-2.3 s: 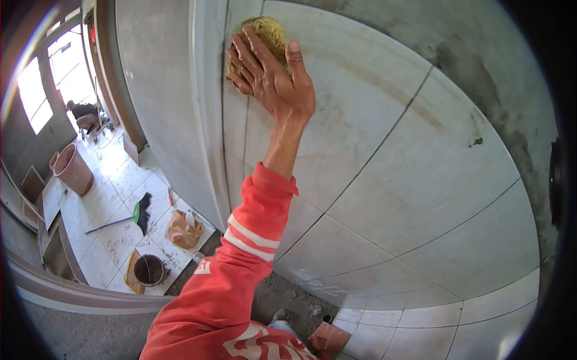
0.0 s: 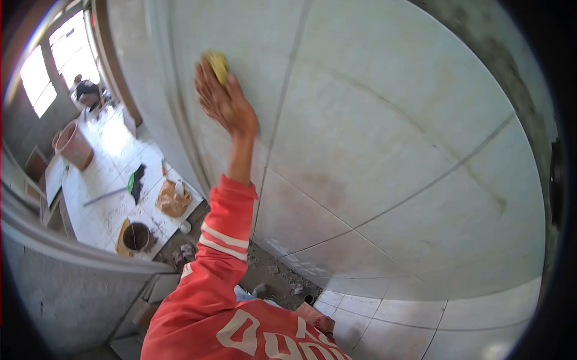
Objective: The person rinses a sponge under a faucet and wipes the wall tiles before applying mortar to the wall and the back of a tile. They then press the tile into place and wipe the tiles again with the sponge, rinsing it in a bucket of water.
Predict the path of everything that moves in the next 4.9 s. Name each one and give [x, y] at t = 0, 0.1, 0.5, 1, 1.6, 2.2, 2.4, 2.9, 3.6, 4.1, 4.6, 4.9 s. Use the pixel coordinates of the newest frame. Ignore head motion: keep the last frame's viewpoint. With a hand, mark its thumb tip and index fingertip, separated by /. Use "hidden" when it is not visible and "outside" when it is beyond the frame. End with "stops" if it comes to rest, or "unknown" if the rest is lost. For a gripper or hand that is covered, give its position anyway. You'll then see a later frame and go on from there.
yellow sponge: [215, 69] [276, 21] [488, 211] [487, 145] [208, 164] [182, 94] [191, 140] [189, 136] [250, 295] [255, 350] [255, 342] hidden
left hand: [244, 80]/[212, 64] [315, 44]/[275, 6] [474, 241]/[504, 238] [476, 200]/[522, 175] [214, 157]/[204, 155] [186, 99]/[179, 87] [196, 139]/[191, 134] [191, 141]/[186, 132] [239, 292]/[241, 294] [173, 319]/[172, 316] [244, 289]/[250, 286] [264, 293]/[272, 292]
right hand: [316, 315]/[316, 314] [313, 319]/[315, 319] [311, 311]/[307, 313] [302, 318]/[299, 319] [300, 325]/[299, 326] [262, 286]/[263, 286] [263, 288]/[264, 288] [254, 293]/[254, 293] [237, 295]/[253, 296] [248, 349]/[251, 354] [249, 339]/[253, 341] [256, 343]/[261, 344]

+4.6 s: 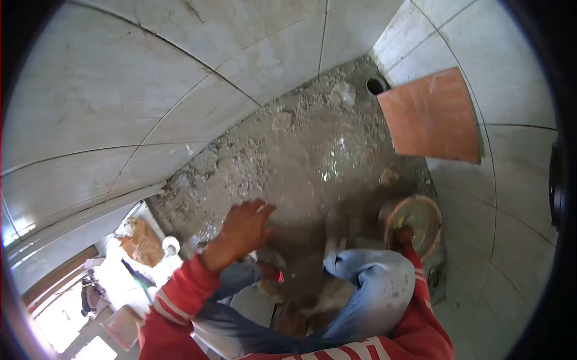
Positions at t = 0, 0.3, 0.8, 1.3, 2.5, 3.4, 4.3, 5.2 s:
yellow sponge: [402, 225] hidden hidden hidden [426, 193] hidden hidden hidden
left hand: [273, 232]/[273, 211] [312, 179]/[320, 157] [412, 248]/[440, 246] [414, 239]/[420, 236] [435, 181]/[430, 170] [345, 112]/[345, 112] [342, 140]/[345, 128] [344, 151]/[349, 134]
right hand: [393, 234]/[399, 227] [408, 231]/[414, 223] [418, 240]/[428, 233] [416, 239]/[422, 238] [430, 209]/[463, 206] unknown

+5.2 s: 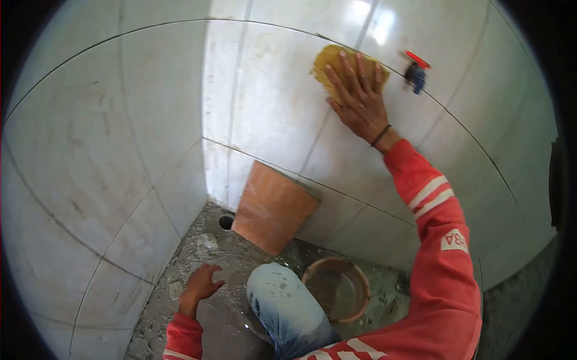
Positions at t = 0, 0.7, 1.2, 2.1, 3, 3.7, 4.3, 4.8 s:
yellow sponge: [347, 72] [313, 46] [330, 54] [218, 167] [298, 46] outside [226, 30] [105, 92]
left hand: [222, 281]/[217, 268] [212, 286]/[206, 272] [203, 286]/[199, 272] [197, 292]/[191, 278] [190, 294]/[186, 282] [188, 293]/[185, 283] [180, 284]/[176, 274] [169, 276]/[165, 265]
right hand: [335, 93]/[331, 61] [318, 67]/[301, 44] [335, 75]/[319, 51] [222, 177]/[210, 168] [306, 67]/[278, 43] outside [237, 35]/[218, 23] [96, 124]/[102, 87]

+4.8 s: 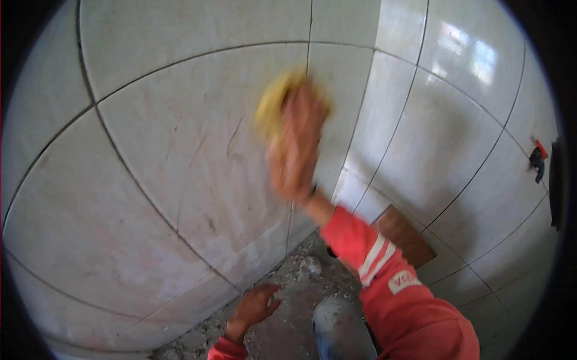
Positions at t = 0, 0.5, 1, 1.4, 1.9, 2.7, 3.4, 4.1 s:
yellow sponge: [288, 108] [293, 170] [295, 205] [334, 183] [330, 203] [297, 241] [288, 254] [251, 293]
left hand: [281, 300]/[280, 289] [231, 352]/[225, 338] outside outside outside outside outside outside
right hand: [268, 143]/[285, 100] [205, 97]/[216, 51] [276, 219]/[298, 195] [331, 187]/[339, 179] [326, 202]/[329, 205] [299, 233]/[298, 232] [285, 249]/[290, 247] [248, 286]/[245, 289]

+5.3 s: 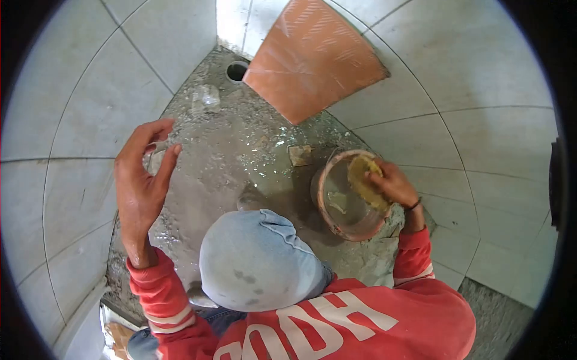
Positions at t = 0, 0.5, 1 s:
yellow sponge: [368, 182] [352, 201] [360, 197]
left hand: [174, 150]/[168, 126] [203, 148]/[203, 123] [217, 162]/[219, 138]
right hand: [364, 173]/[365, 164] [344, 192]/[349, 188] [356, 199]/[354, 193]

